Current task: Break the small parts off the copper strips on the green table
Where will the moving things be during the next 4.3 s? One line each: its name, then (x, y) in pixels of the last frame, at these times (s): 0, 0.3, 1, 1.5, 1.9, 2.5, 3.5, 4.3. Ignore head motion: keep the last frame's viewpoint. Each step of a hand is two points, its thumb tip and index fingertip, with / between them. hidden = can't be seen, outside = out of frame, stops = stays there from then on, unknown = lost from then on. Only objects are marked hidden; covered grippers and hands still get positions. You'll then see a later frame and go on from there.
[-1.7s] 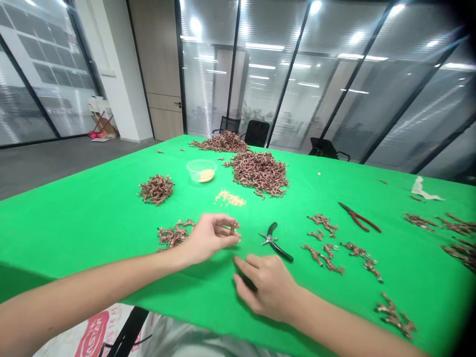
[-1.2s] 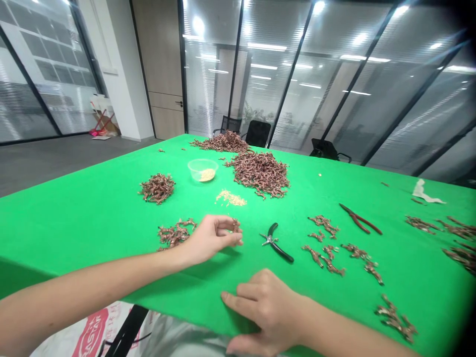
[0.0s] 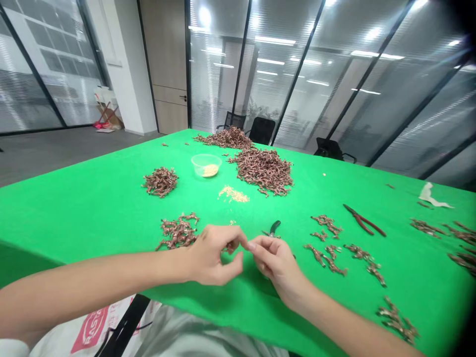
small bent copper strip: (232, 245) (232, 246) (231, 249) (231, 249) (232, 248) (232, 236) (249, 238) (248, 238)
left hand: (239, 256)/(245, 252) (247, 255)/(242, 251) (244, 249)/(251, 248) (242, 248)/(248, 249) (242, 249)/(248, 248) (241, 251)/(246, 240) (251, 236)/(248, 232) (254, 247)/(251, 240)
right hand: (246, 245)/(250, 254) (247, 246)/(256, 260) (252, 242)/(258, 255) (248, 248)/(252, 254) (251, 249)/(251, 257) (252, 247)/(253, 254) (254, 238)/(253, 244) (256, 234)/(254, 242)

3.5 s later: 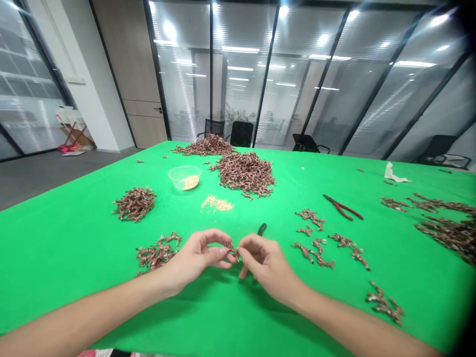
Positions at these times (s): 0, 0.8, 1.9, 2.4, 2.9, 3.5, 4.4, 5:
small bent copper strip: (233, 252) (232, 252) (233, 254) (232, 256) (233, 263) (231, 254) (232, 250) (225, 242)
left hand: (233, 251)/(232, 245) (237, 262)/(236, 252) (239, 261)/(241, 257) (239, 269)/(244, 259) (236, 274)/(248, 262) (240, 270)/(236, 256) (237, 264)/(235, 251) (230, 245)/(229, 240)
right hand: (238, 251)/(238, 257) (239, 247)/(239, 255) (239, 258)/(237, 266) (239, 259)/(236, 267) (234, 261)/(239, 269) (235, 249)/(237, 258) (239, 256)/(237, 261) (237, 287)/(236, 283)

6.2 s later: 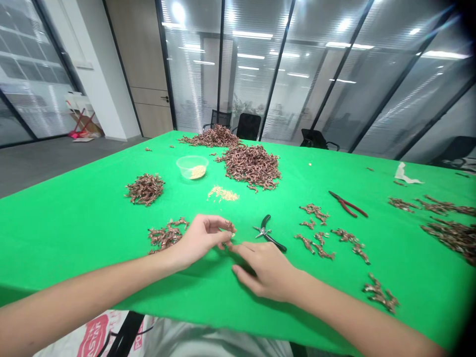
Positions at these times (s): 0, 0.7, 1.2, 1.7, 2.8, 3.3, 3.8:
small bent copper strip: (231, 230) (231, 231) (230, 231) (230, 231) (235, 237) (239, 240) (239, 239)
left hand: (236, 236)/(235, 233) (236, 236)/(234, 232) (236, 237)/(235, 233) (237, 238)/(235, 234) (244, 247)/(245, 242) stops
right hand: (237, 269)/(230, 255) (233, 304)/(228, 267) (228, 324)/(226, 331) (229, 298)/(227, 302) (243, 237)/(240, 242) (245, 240)/(243, 244) (246, 240)/(243, 244)

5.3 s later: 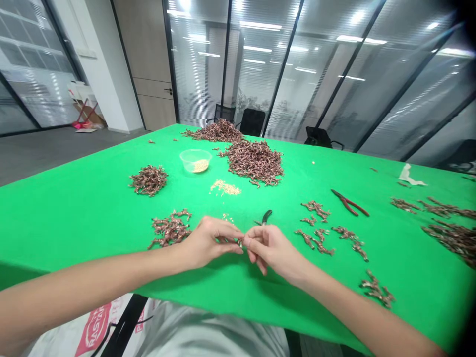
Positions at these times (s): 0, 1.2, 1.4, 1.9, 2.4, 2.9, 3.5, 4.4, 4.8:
small bent copper strip: (239, 241) (238, 239) (239, 239) (239, 243) (239, 238) (232, 230) (232, 231) (232, 231) (232, 236)
tiny cream plastic part: hidden hidden hidden hidden (238, 261) (239, 262) (240, 263) (245, 268) (248, 271)
left hand: (244, 252)/(248, 243) (243, 244)/(245, 244) (245, 244)/(245, 243) (245, 244)/(246, 242) (243, 234)/(244, 237) (239, 221)/(239, 227) (239, 223)/(239, 228) (240, 225)/(239, 231) (243, 228)/(239, 234)
right hand: (239, 242)/(245, 251) (239, 240)/(241, 247) (239, 240)/(240, 246) (239, 241)/(243, 244) (246, 235)/(245, 239) (248, 274)/(239, 275) (247, 266)/(236, 263) (242, 256)/(242, 258) (242, 235)/(246, 238)

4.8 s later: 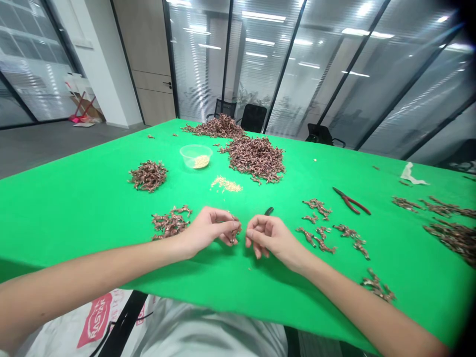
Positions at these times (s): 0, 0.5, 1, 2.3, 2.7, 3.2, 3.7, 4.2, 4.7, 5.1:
tiny cream plastic part: (249, 269) hidden hidden hidden (249, 225) hidden hidden hidden hidden hidden
left hand: (245, 226)/(241, 231) (246, 229)/(241, 232) (247, 229)/(241, 232) (245, 231)/(241, 234) (245, 234)/(244, 230) (240, 237)/(246, 235) stops
right hand: (244, 233)/(248, 235) (244, 270)/(245, 253) (243, 242)/(243, 247) (247, 240)/(249, 243) (246, 231)/(248, 237) (245, 232)/(245, 240) stops

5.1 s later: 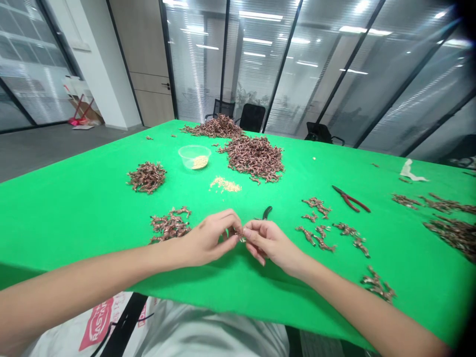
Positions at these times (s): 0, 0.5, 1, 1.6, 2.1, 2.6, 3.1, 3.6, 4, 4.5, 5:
small bent copper strip: (238, 235) (238, 234) (241, 234) (240, 235) (243, 236) (243, 238) (242, 238) (240, 238) (239, 244) (240, 244) (238, 238)
left hand: (239, 237)/(242, 239) (238, 237)/(242, 239) (241, 238)/(242, 236) (245, 234)/(242, 229) (245, 240)/(249, 230) (244, 240)/(244, 231) (244, 240)/(244, 233) (244, 239)/(243, 238) (236, 242)/(243, 246) (241, 243)/(248, 241) (243, 238)/(245, 234)
right hand: (242, 232)/(243, 241) (240, 236)/(242, 241) (241, 232)/(245, 238) (242, 233)/(245, 237) (248, 233)/(246, 235) (248, 235)/(247, 235) (248, 235)/(244, 235) (249, 236)/(244, 238) (240, 240)/(245, 246) (241, 241)/(245, 246) (253, 233)/(248, 231)

